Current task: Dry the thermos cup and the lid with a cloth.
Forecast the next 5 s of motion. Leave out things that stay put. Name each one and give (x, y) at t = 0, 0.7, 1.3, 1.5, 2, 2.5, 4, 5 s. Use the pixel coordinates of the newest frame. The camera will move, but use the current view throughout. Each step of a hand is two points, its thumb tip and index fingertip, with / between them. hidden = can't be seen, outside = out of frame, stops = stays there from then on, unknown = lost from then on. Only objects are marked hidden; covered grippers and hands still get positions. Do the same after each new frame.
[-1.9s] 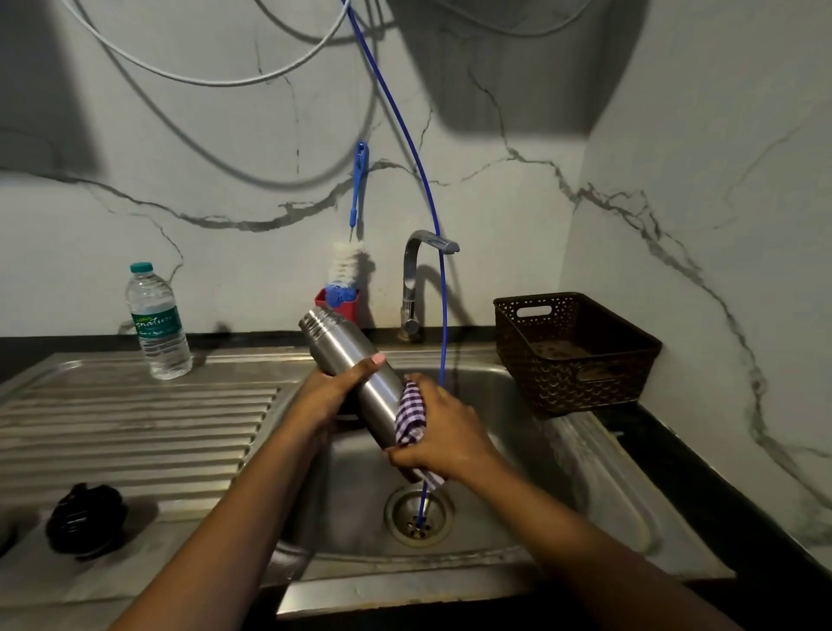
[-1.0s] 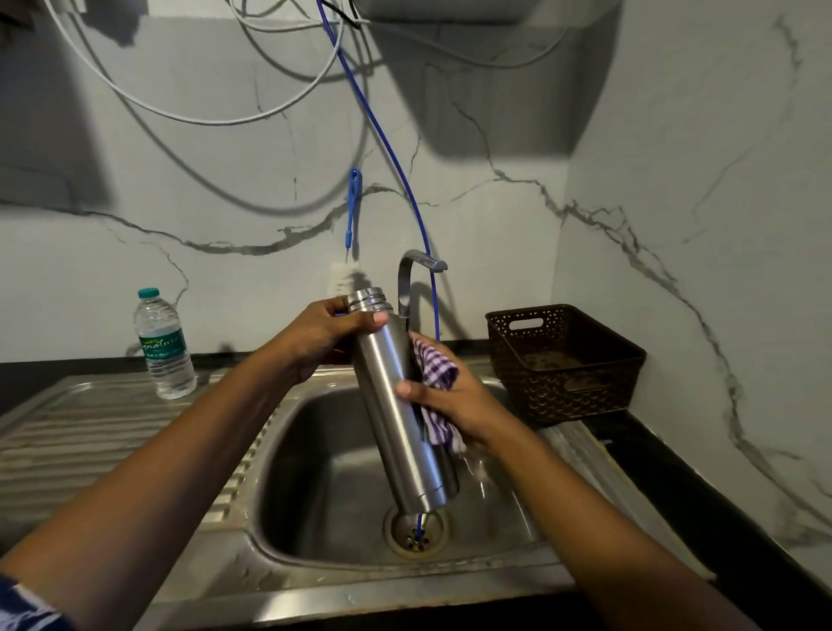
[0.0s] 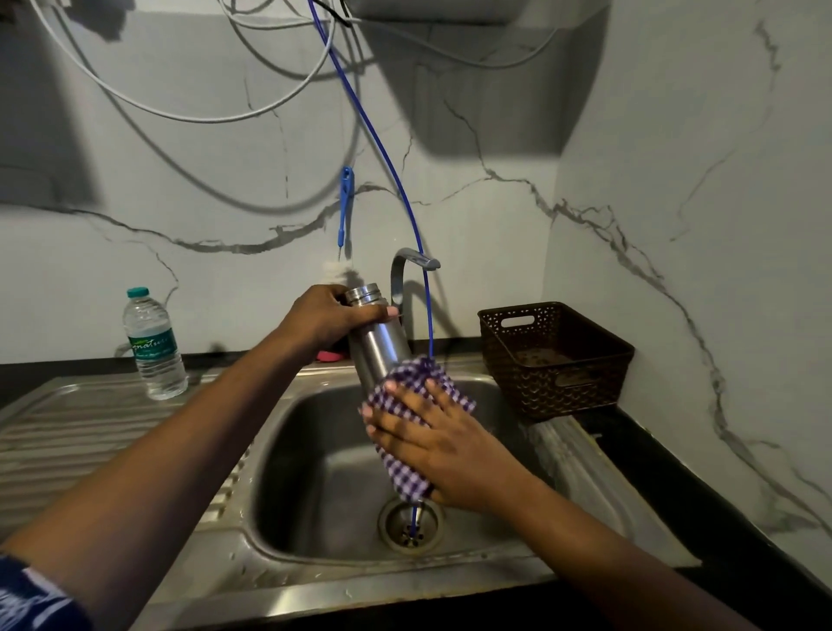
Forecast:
stainless steel thermos flask: (394, 388) (354, 354) (202, 347) (91, 343) (2, 409) (6, 415) (68, 444) (68, 444)
purple and white checkered cloth: (415, 419) (423, 436) (337, 415) (282, 442) (271, 454) (268, 455) (377, 415) (380, 455)
small steel thermos cup: outside outside outside outside outside outside (346, 407) (361, 421)
left hand: (396, 310)/(374, 305) (331, 293)/(309, 294) (210, 286)/(168, 269) (99, 276)/(46, 248) (23, 339)/outside (30, 346)/outside (341, 401)/(358, 396) (365, 403)/(378, 412)
right hand: (411, 481)/(372, 424) (436, 372)/(403, 407) (340, 388)/(353, 386) (276, 439)/(289, 403) (262, 457)/(276, 414) (260, 458)/(272, 416) (369, 428)/(357, 392) (391, 477)/(371, 443)

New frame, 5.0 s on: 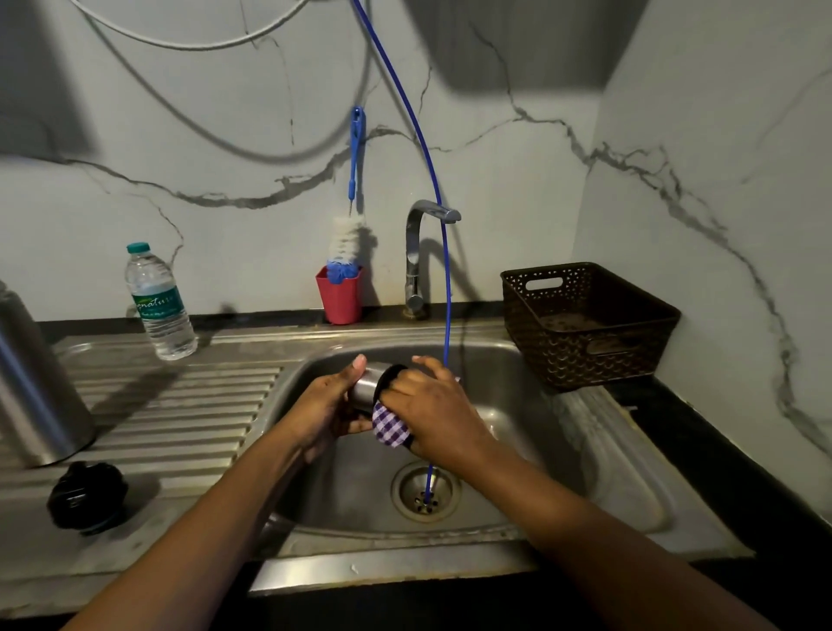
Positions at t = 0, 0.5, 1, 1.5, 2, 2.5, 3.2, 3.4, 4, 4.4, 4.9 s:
purple and white checkered cloth: (391, 423) (422, 395) (423, 396) (421, 405) (410, 427) (450, 435) (423, 396) (400, 389) (415, 386) (430, 425) (433, 432)
small steel thermos cup: (373, 386) (388, 369) (390, 376) (390, 382) (379, 393) (398, 428) (396, 378) (388, 386) (394, 382) (406, 388) (410, 395)
left hand: (374, 367)/(390, 377) (381, 385)/(396, 369) (384, 382)/(392, 349) (387, 378)/(401, 363) (377, 356)/(396, 384) (386, 403)/(400, 406) (378, 385)/(382, 385) (383, 385)/(385, 389) (385, 383)/(396, 383) (384, 398)/(391, 390) (396, 405)/(399, 399)
right hand: (404, 446)/(382, 410) (389, 408)/(394, 369) (397, 408)/(399, 369) (405, 421)/(399, 385) (417, 426)/(387, 406) (425, 464)/(396, 420) (383, 408)/(405, 354) (392, 419)/(389, 343) (394, 419)/(406, 337) (393, 400)/(396, 382) (397, 409)/(401, 398)

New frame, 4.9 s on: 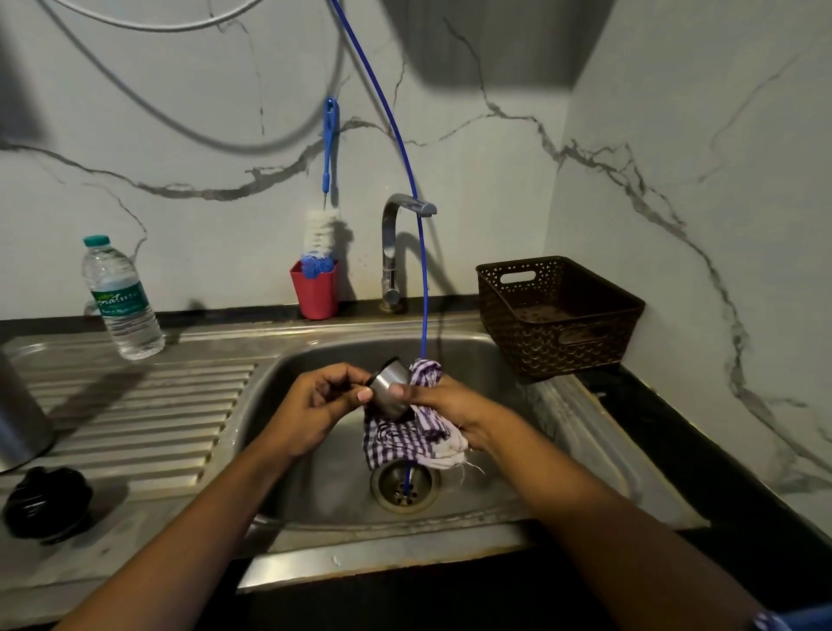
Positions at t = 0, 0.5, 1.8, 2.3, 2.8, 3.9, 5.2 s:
purple and white checkered cloth: (412, 424) (378, 389) (406, 417) (411, 418) (440, 375) (318, 414) (301, 441)
small steel thermos cup: (389, 388) (367, 391) (387, 370) (391, 377) (362, 375) (151, 389) outside
black thermos stopper lid: (48, 503) (48, 503) (48, 503) (48, 503) (48, 503) (48, 503) (60, 490)
left hand: (375, 398)/(378, 392) (373, 393)/(383, 388) (378, 392)/(385, 382) (398, 398)/(395, 352) (380, 413)/(365, 347) (161, 436)/(156, 340) (67, 527)/(95, 454)
right hand: (376, 402)/(380, 392) (370, 412)/(378, 336) (397, 355)/(384, 390) (391, 368)/(383, 375) (425, 326)/(434, 338) (337, 397)/(330, 386) (307, 421)/(305, 388)

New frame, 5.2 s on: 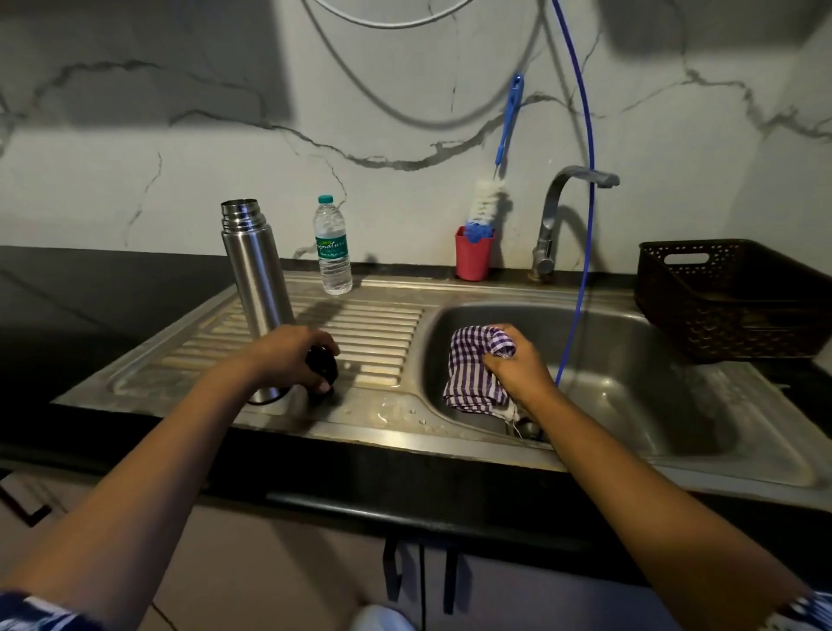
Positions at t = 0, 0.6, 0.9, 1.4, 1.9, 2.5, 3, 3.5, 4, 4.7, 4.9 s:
purple and white checkered cloth: (476, 370) (570, 315) (560, 338) (574, 342) (572, 339) (584, 346) (592, 344) (568, 322) (583, 337) (597, 327) (597, 330)
black thermos stopper lid: (321, 367) (531, 320) (535, 328) (543, 324) (549, 319) (555, 323) (561, 323) (549, 309) (553, 329) (559, 314) (557, 315)
left hand: (326, 391)/(336, 350) (526, 314)/(527, 307) (533, 316)/(539, 320) (557, 331)/(550, 305) (556, 324)/(555, 306) (575, 341)/(566, 308) (574, 338)/(562, 314) (560, 306)/(546, 305) (540, 314)/(546, 318) (535, 307)/(543, 309) (537, 307)/(544, 310)
right hand: (483, 355)/(483, 329) (550, 299)/(559, 279) (550, 335)/(548, 299) (560, 314)/(563, 301) (565, 306)/(563, 297) (573, 299)/(568, 306) (592, 290)/(582, 306) (538, 335)/(563, 279) (560, 337)/(566, 299) (582, 321)/(591, 296) (578, 320)/(585, 299)

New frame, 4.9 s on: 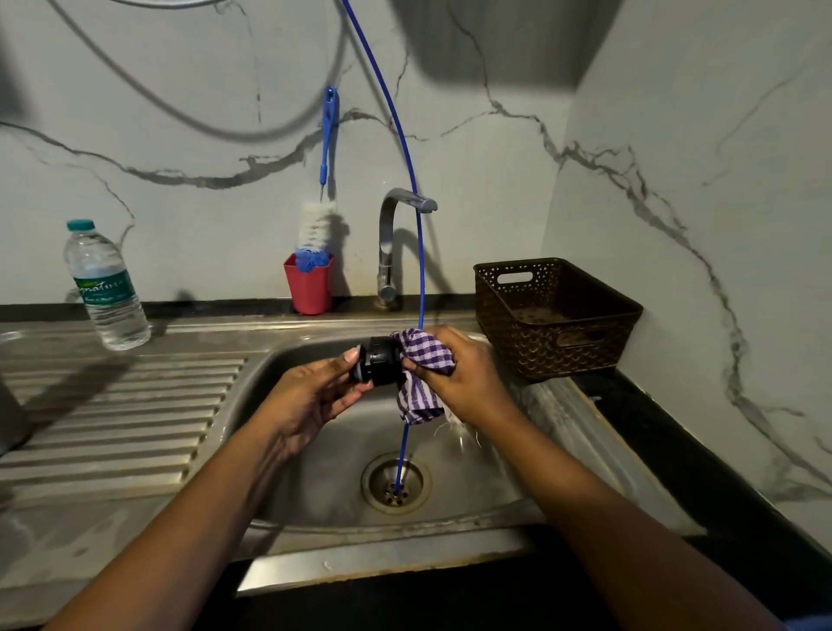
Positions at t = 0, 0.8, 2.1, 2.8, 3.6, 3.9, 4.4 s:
purple and white checkered cloth: (424, 372) (423, 385) (418, 369) (414, 394) (424, 391) (422, 384) (424, 369)
black thermos stopper lid: (380, 360) (376, 368) (383, 368) (373, 371) (388, 370) (388, 359) (378, 382)
left hand: (356, 353)/(366, 354) (357, 352)/(367, 362) (387, 377)/(390, 358) (393, 387)/(385, 353) (396, 390)/(392, 353) (387, 388)/(377, 346) (395, 402)/(388, 360)
right hand: (403, 364)/(410, 337) (402, 370)/(406, 349) (394, 357)/(400, 335) (400, 347)/(392, 354) (414, 337)/(402, 359) (409, 350)/(407, 347) (414, 348)/(423, 333)

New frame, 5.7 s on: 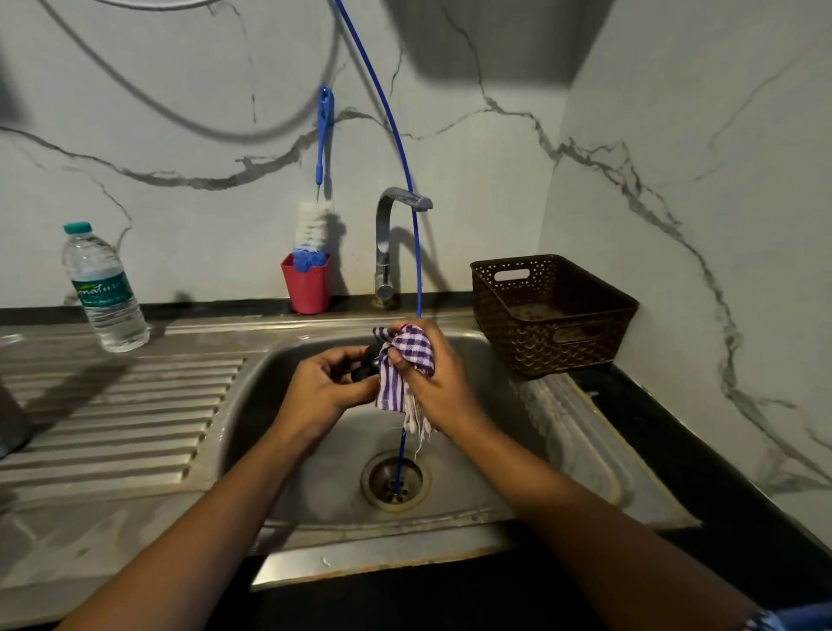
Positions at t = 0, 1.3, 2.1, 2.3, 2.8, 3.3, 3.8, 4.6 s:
purple and white checkered cloth: (404, 370) (411, 379) (408, 369) (419, 371) (431, 372) (451, 365) (440, 371) (390, 386)
black thermos stopper lid: (370, 363) (363, 369) (366, 370) (371, 374) (358, 358) (349, 330) (358, 391) (350, 375)
left hand: (387, 383)/(382, 351) (386, 392)/(369, 347) (385, 391)/(371, 345) (385, 394)/(373, 349) (368, 371)/(356, 340) (361, 353)/(346, 314) (370, 395)/(355, 384) (358, 400)/(330, 367)
right hand: (384, 347)/(393, 327) (396, 384)/(384, 354) (410, 375)/(387, 339) (414, 359)/(404, 336) (422, 371)/(411, 334) (448, 348)/(441, 331) (436, 352)/(430, 336) (371, 363)/(376, 348)

